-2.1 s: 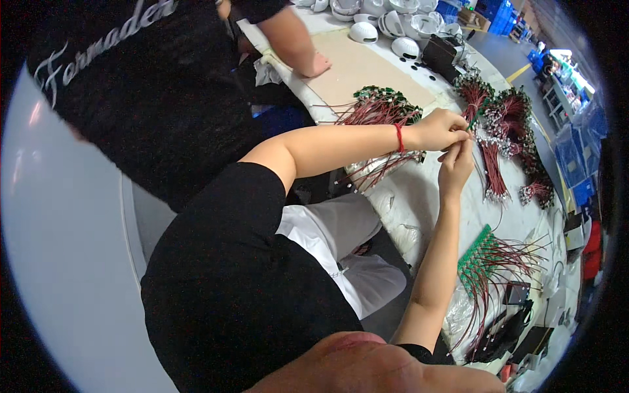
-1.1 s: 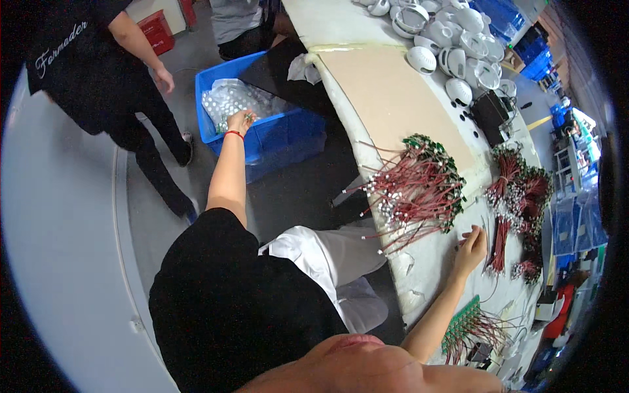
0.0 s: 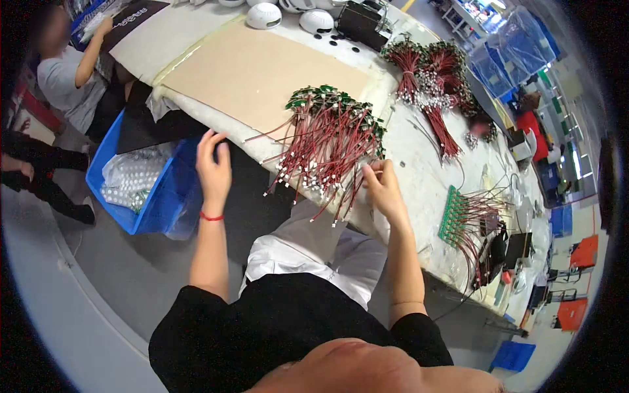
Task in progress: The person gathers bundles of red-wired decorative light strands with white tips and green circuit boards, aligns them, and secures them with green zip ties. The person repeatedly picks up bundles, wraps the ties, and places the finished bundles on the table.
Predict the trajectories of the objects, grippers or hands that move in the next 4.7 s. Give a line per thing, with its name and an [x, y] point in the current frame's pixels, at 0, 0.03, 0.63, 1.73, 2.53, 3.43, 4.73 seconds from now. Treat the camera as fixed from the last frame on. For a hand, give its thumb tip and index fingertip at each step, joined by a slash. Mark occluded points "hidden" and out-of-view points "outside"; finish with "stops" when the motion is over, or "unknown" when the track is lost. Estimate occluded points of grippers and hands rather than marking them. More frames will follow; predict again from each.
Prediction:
loose pile of small green boards with red wires: [329, 136] [329, 136] [329, 136] [336, 132] [324, 124] stops
green circuit board panel with red wires: [458, 216] [458, 216] [458, 216] [458, 216] [458, 216] [455, 220] [426, 223]
left hand: [220, 146]/[215, 136] [235, 142]/[229, 131] [268, 126]/[262, 126] [322, 125]/[301, 118] [319, 121]/[304, 98] [396, 217]/[409, 198] [424, 184]/[432, 199]
right hand: [366, 166]/[373, 170] [363, 165]/[371, 169] [370, 163]/[373, 153] [362, 144]/[362, 135] [339, 134]/[333, 126] [448, 244]/[456, 247] [443, 238]/[441, 240]

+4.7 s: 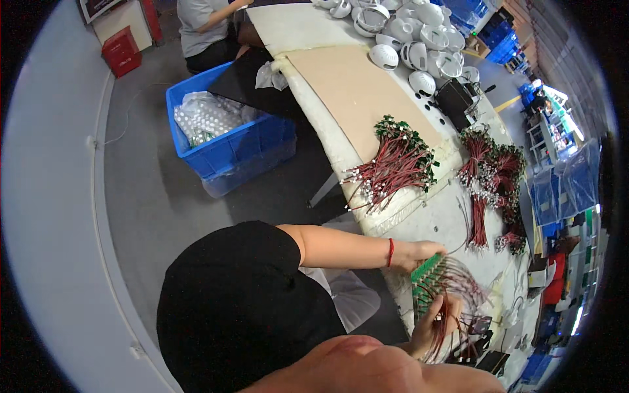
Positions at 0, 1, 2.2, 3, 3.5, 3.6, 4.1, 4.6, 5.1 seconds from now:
green circuit board panel with red wires: [432, 283] [461, 234] [460, 232] [461, 236] [458, 231] [459, 231] [463, 238] [459, 231] [458, 231]
left hand: [445, 253]/[446, 268] [475, 209]/[478, 216] [477, 215]/[482, 208] [480, 222]/[473, 218] [468, 222]/[471, 216] stops
right hand: [442, 297]/[439, 299] [477, 270]/[482, 261] [479, 232]/[490, 225] [481, 231]/[485, 234] [470, 228]/[487, 224] [469, 227]/[484, 227] [477, 229]/[486, 238] [468, 228]/[486, 226] [469, 227]/[485, 226]

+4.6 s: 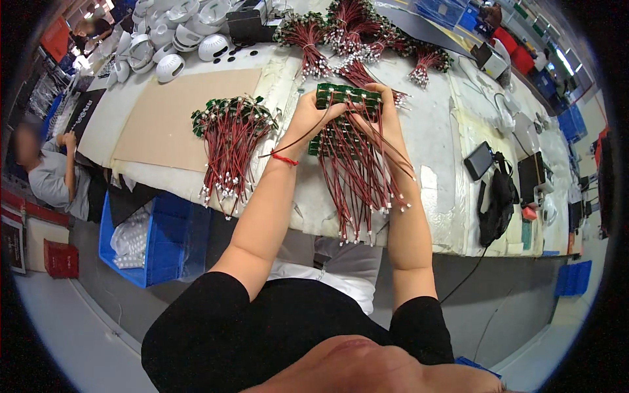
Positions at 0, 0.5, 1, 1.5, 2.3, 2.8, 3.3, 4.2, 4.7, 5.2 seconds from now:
green circuit board panel with red wires: [346, 123] [345, 123] [346, 122] [347, 122] [352, 110] [361, 104] [357, 101] [357, 102] [364, 101] [368, 97]
left hand: [345, 106]/[345, 100] [345, 107]/[345, 100] [344, 108]/[345, 103] [341, 112]/[342, 107] [337, 96]/[346, 108] [345, 111]/[349, 110] [342, 115]/[347, 114] [344, 113]/[340, 126] [350, 114]/[345, 124] [351, 111]/[349, 115]
right hand: [350, 112]/[368, 89] [349, 110]/[367, 91] [356, 118]/[371, 84] [351, 109]/[371, 95] [356, 109]/[368, 96] [359, 116]/[376, 99] [361, 111]/[373, 100] [351, 120]/[375, 102] [360, 118]/[379, 103] [366, 116]/[384, 95]

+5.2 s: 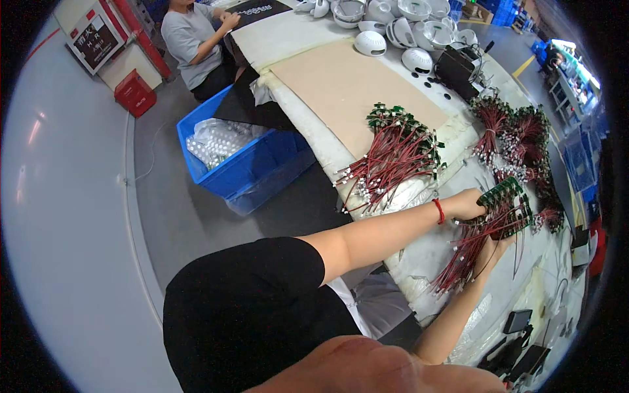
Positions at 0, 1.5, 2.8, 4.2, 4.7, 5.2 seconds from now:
green circuit board panel with red wires: [501, 211] [499, 180] [479, 172] [479, 174] [486, 200] [479, 222]
green circuit board strip with red wires: hidden [542, 271] [535, 264] [511, 277] stops
left hand: [484, 211]/[479, 211] [487, 194]/[489, 191] [481, 183]/[484, 186] [476, 183]/[480, 188] [481, 211]/[481, 216] [478, 229]/[477, 229]
right hand: [489, 223]/[511, 219] [537, 256]/[543, 264] [526, 262]/[540, 260] [525, 268]/[534, 257] [486, 229]/[489, 226] [504, 224]/[504, 217]

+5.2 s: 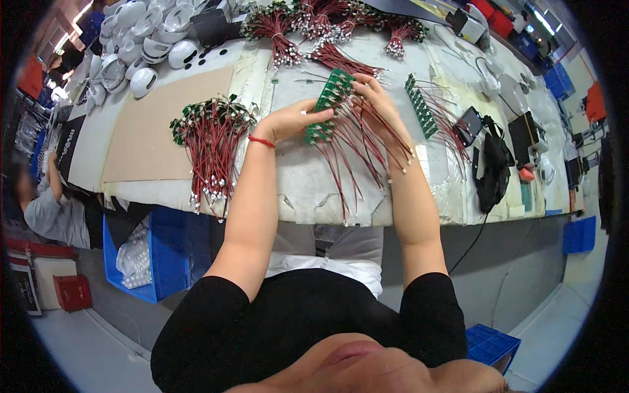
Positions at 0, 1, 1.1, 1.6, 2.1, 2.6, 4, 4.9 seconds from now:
green circuit board panel with red wires: [331, 106] [314, 123] [314, 123] [315, 123] [318, 110] [320, 107] [313, 97] [289, 94]
small bunch of red-wired green boards: hidden hidden hidden hidden [347, 124] [347, 126] [344, 127] [365, 120]
left hand: [333, 114]/[337, 112] [323, 88]/[320, 91] [322, 88]/[319, 91] [324, 92]/[325, 99] [319, 87]/[324, 91] [324, 93]/[332, 91] [317, 80]/[326, 77] [286, 74]/[294, 66]
right hand: [354, 84]/[351, 79] [331, 95]/[327, 98] [330, 97]/[326, 100] [331, 100]/[328, 98] [331, 98]/[331, 100] [328, 105]/[329, 99] [319, 114]/[322, 102] [347, 99]/[354, 94]

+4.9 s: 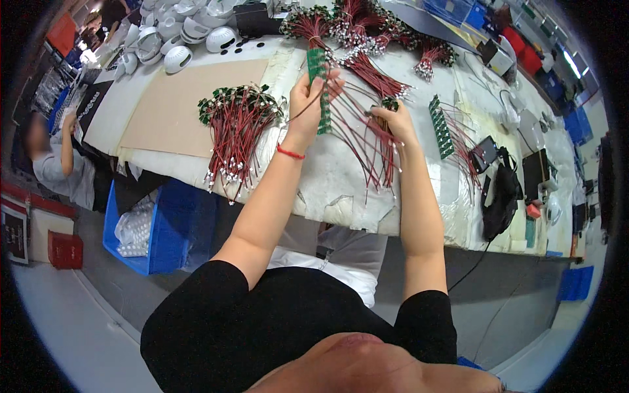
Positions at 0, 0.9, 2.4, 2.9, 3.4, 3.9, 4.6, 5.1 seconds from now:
green circuit board panel with red wires: [320, 93] [181, 164] [350, 125] [373, 127] [370, 125] [370, 121] [378, 123] [377, 124]
small bunch of red-wired green boards: [387, 133] [307, 125] hidden hidden hidden hidden hidden hidden
left hand: [321, 75]/[329, 68] [170, 157]/[179, 135] [363, 102]/[366, 114] [376, 89]/[372, 89] [369, 82]/[367, 83] [363, 79]/[363, 80] [370, 86]/[371, 85] [367, 85]/[367, 85]
right hand: [374, 110]/[380, 105] [299, 96]/[305, 94] [373, 85]/[362, 80] [386, 86]/[390, 85] [383, 82]/[379, 81] [380, 75]/[376, 74] [387, 82]/[383, 81] [382, 80]/[378, 81]

